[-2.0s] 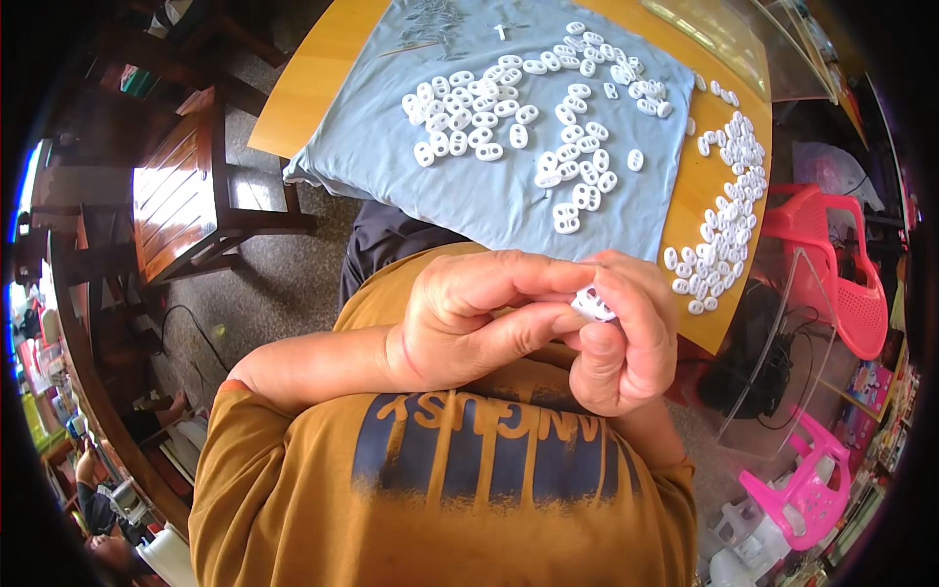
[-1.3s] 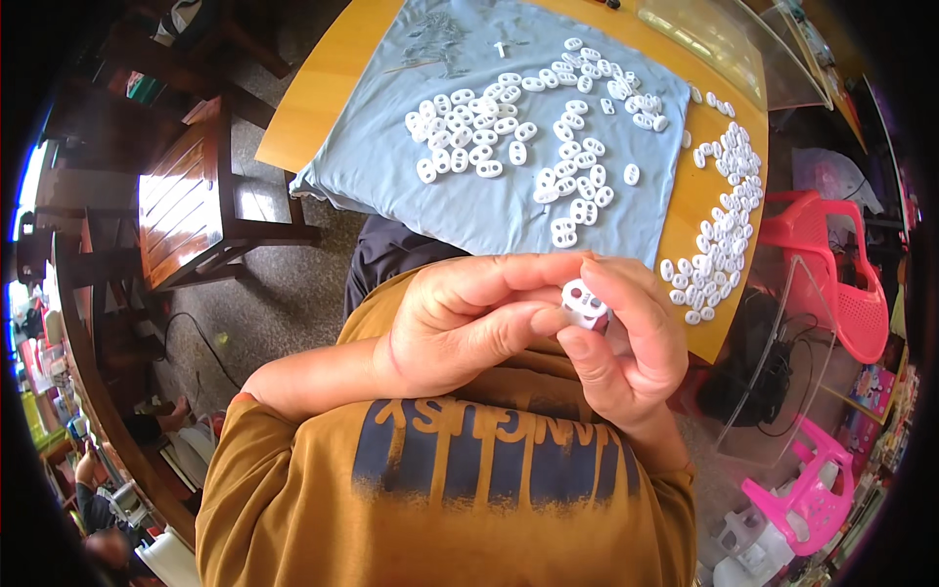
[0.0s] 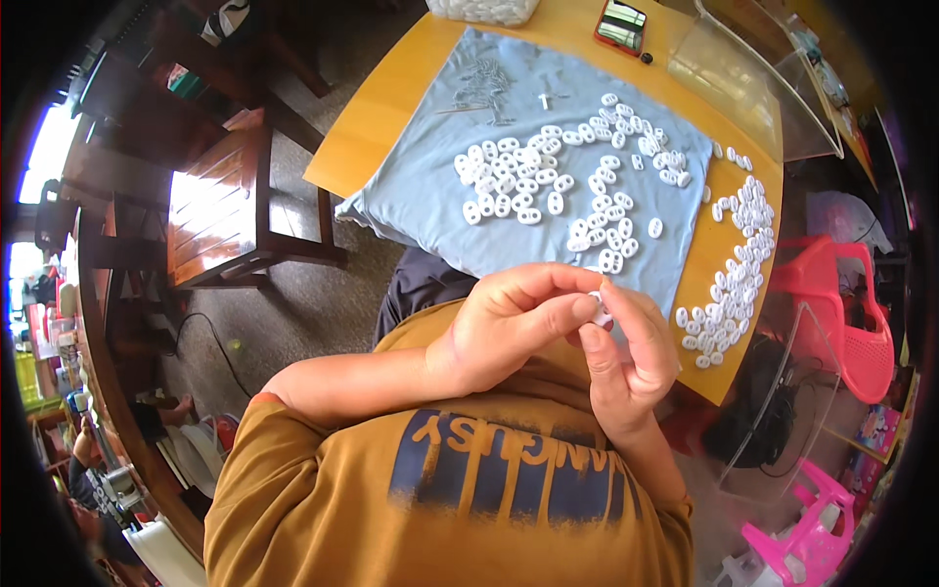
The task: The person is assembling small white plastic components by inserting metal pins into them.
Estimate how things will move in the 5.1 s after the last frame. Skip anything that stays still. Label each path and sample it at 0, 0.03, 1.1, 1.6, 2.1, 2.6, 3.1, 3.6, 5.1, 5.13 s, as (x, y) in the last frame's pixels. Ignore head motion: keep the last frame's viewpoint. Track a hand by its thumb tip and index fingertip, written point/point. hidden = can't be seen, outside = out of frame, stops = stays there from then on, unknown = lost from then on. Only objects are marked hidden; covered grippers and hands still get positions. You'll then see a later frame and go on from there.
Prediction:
left hand: (582, 302)/(602, 288) (580, 295)/(600, 281) (519, 224)/(543, 207) (539, 274)/(563, 256) (538, 272)/(562, 222) (512, 263)/(531, 205) (526, 261)/(547, 219) (487, 236)/(504, 207) (317, 292)/(259, 274) (284, 264)/(217, 244)
right hand: (585, 326)/(605, 285) (584, 322)/(608, 278) (631, 311)/(630, 290) (627, 305)/(625, 287) (613, 286)/(611, 262) (607, 269)/(606, 242) (605, 263)/(605, 237) (599, 258)/(598, 238) (477, 304)/(471, 285) (477, 306)/(471, 287)

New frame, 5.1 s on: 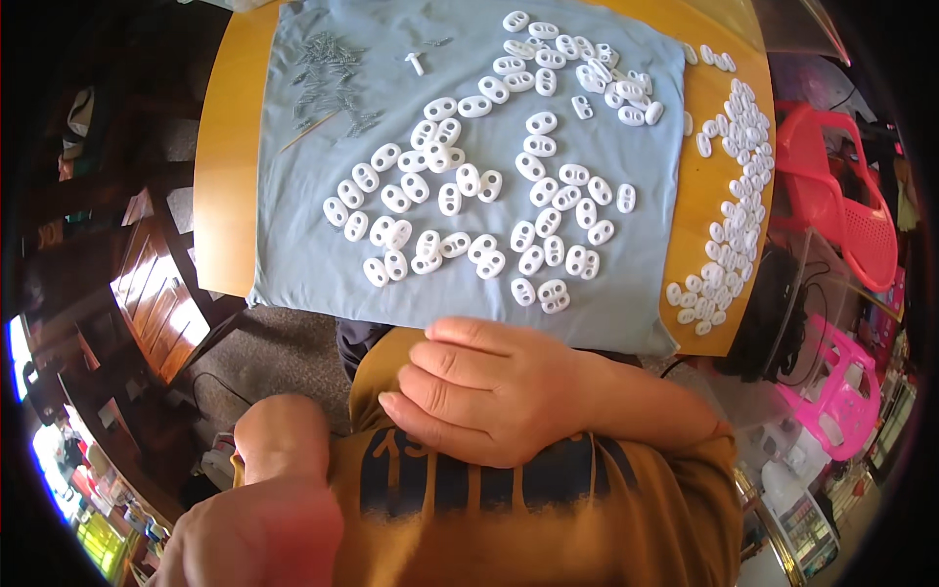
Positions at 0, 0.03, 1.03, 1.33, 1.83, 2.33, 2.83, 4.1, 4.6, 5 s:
right hand: (425, 405)/(408, 395) (426, 407)/(409, 397) (421, 425)/(406, 415) (423, 423)/(406, 412) (441, 411)/(423, 392) (462, 412)/(437, 395) (499, 387)/(484, 386) (373, 114)/(375, 110) (365, 128)/(356, 117) (381, 244)/(386, 242)

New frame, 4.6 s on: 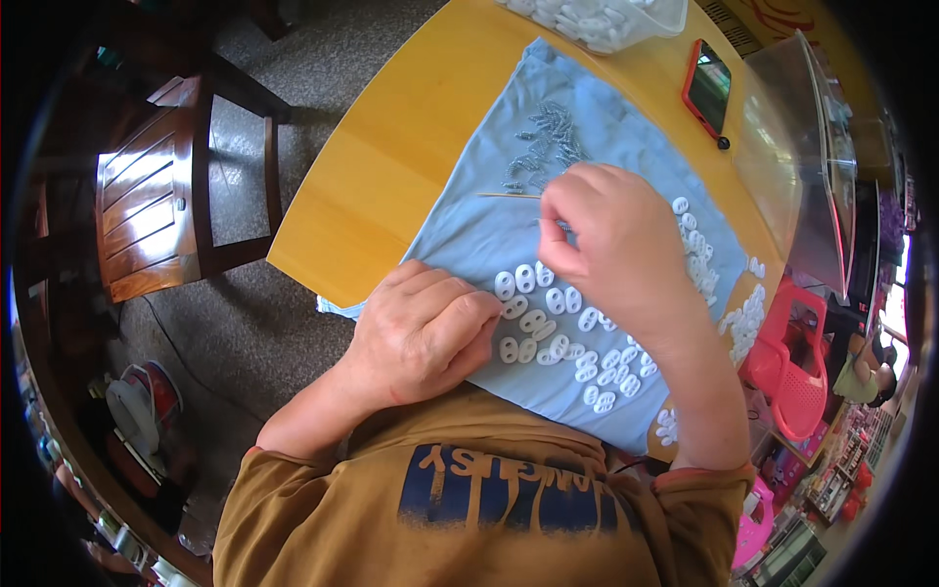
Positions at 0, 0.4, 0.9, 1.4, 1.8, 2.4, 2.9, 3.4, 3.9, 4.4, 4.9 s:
small metal spring pin: hidden hidden (588, 447) (595, 465) (599, 478) (606, 496) (595, 487) (593, 486) (590, 491) stops
left hand: (478, 318)/(488, 308) (512, 331)/(559, 324) (572, 452)/(584, 451) (561, 489)/(560, 491) (586, 474)/(584, 475) (582, 496)/(606, 471) (579, 490)/(601, 473) (577, 488)/(598, 475) (571, 491)/(596, 486) (578, 500)/(597, 487) (569, 500)/(580, 491)
right hand: (561, 224)/(572, 220) (569, 347)/(571, 346) (594, 448)/(591, 448) (586, 493)/(578, 487) (596, 481)/(598, 473) (609, 499)/(608, 497) (596, 491)/(599, 487) (590, 487)/(600, 487) (589, 491)/(598, 493) stops

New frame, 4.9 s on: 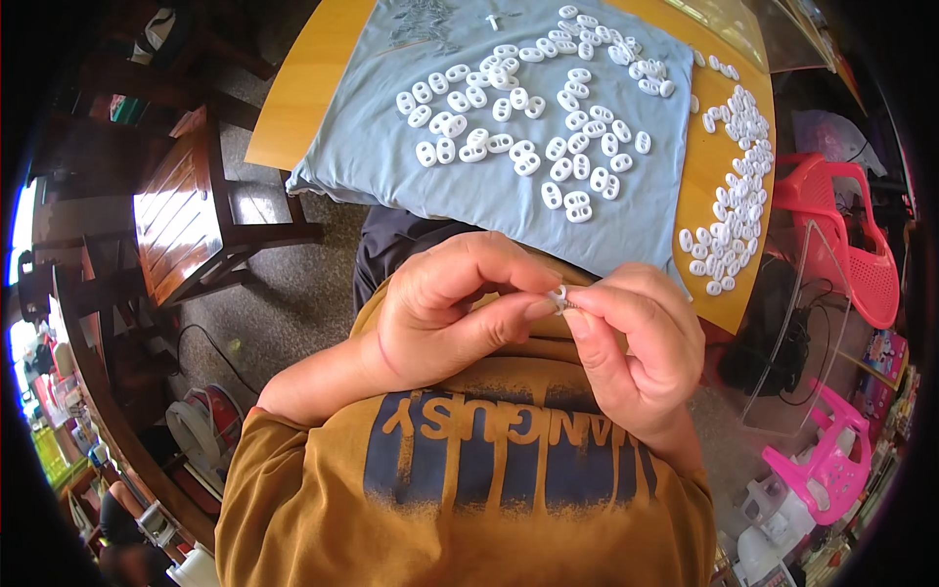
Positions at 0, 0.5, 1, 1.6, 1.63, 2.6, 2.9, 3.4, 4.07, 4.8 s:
small white plastic insert: (558, 299) (536, 264) (517, 235) (494, 219) (493, 219) (552, 255) (546, 259) (553, 253) (557, 271) (565, 281)
white oval two-hole housing: (552, 195) (552, 195) (552, 195) (540, 193) (539, 194) (593, 249) (586, 253) (572, 255) (565, 262) (570, 275)
small metal spring pin: (563, 304) (545, 265) (529, 233) (508, 214) (507, 214) (570, 252) (561, 258) hidden hidden hidden
left hand: (536, 314)/(542, 288) (537, 314)/(556, 291) (501, 244)/(513, 214) (474, 227)/(485, 195) (473, 226)/(484, 193) (538, 262)/(559, 226) (535, 267)/(551, 232) (538, 272)/(549, 220) (538, 295)/(563, 213) (544, 300)/(572, 237)
right hand: (573, 304)/(580, 288) (569, 306)/(578, 299) (575, 251)/(584, 231) (555, 201)/(560, 196) (555, 200)/(557, 195) (600, 264)/(586, 217) (593, 271)/(578, 225) (579, 266)/(567, 219) (567, 288)/(575, 240) (577, 294)/(578, 248)

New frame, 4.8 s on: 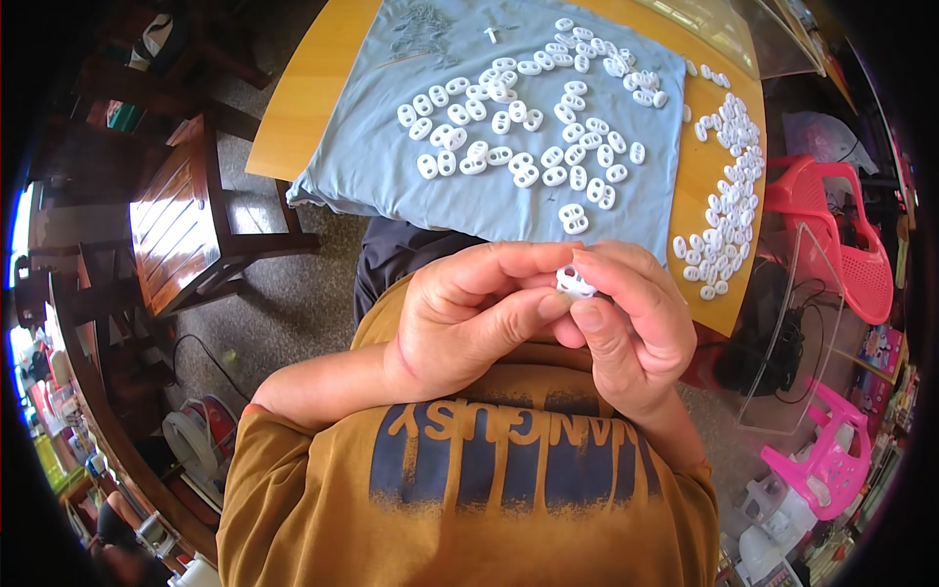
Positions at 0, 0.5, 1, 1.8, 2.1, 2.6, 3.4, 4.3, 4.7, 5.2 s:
small white plastic insert: (569, 288) (560, 246) outside hidden hidden hidden hidden hidden hidden hidden
white oval two-hole housing: (575, 282) (566, 241) outside hidden hidden hidden hidden hidden hidden hidden
white oval two-hole housing: hidden hidden hidden hidden hidden hidden (554, 144) (572, 187) (603, 210) (629, 206)
small white plastic insert: hidden hidden hidden hidden hidden hidden hidden (756, 88) (807, 220) (735, 192)
left hand: (549, 306)/(575, 246) (544, 269)/(564, 219) outside (573, 147)/(597, 124) (565, 162)/(582, 142) (567, 155)/(579, 139) (535, 156)/(544, 132) (548, 195)/(581, 168) (590, 223)/(613, 199) (621, 215)/(628, 190)
right hand: (581, 300)/(582, 256) (575, 264)/(572, 222) (592, 242)/(595, 197) (597, 247)/(596, 216) (594, 247)/(594, 216) (680, 151)/(680, 127) (645, 85)/(646, 71) (779, 94)/(758, 80) (815, 226)/(810, 212) (741, 199)/(740, 172)

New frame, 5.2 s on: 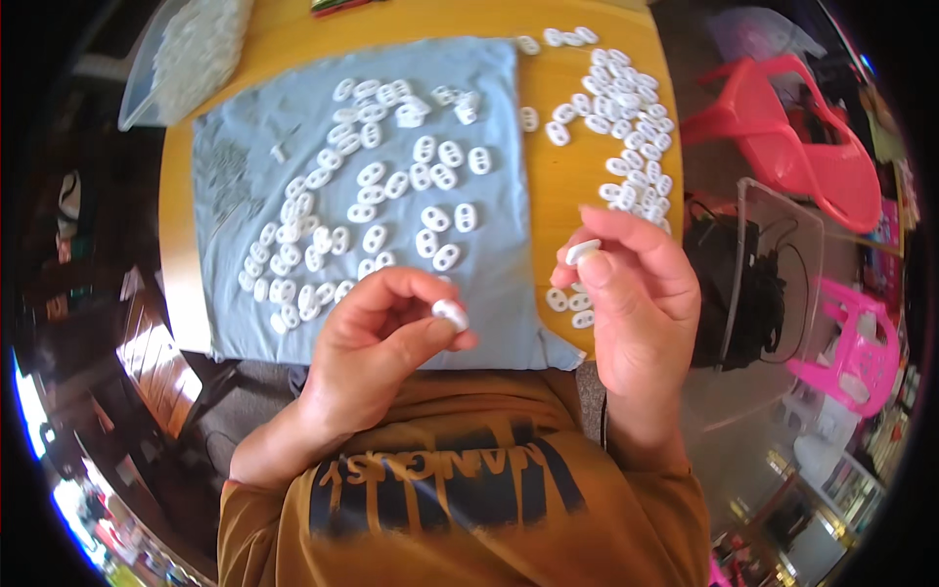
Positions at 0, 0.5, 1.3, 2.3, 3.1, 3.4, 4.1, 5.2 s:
white oval two-hole housing: (450, 314) (432, 328) hidden hidden hidden hidden hidden hidden
small white plastic insert: (582, 252) (461, 315) hidden hidden (264, 305) (276, 292) (286, 296) (356, 328)
small metal spring pin: hidden hidden hidden hidden (261, 250) (282, 294) (289, 300) (352, 331)
left hand: (443, 329)/(445, 295) (417, 341)/(420, 306) (433, 337)/(441, 308) (314, 331)/(295, 312) (266, 319)/(262, 297) (274, 308)/(269, 276) (286, 312)/(280, 283) (349, 342)/(349, 327)
right hand: (591, 263)/(592, 212) (486, 317)/(471, 289) (459, 318)/(467, 253) (269, 205)/(266, 200) (267, 247)/(258, 235) (291, 292)/(283, 269) (303, 296)/(285, 281) (367, 328)/(345, 319)

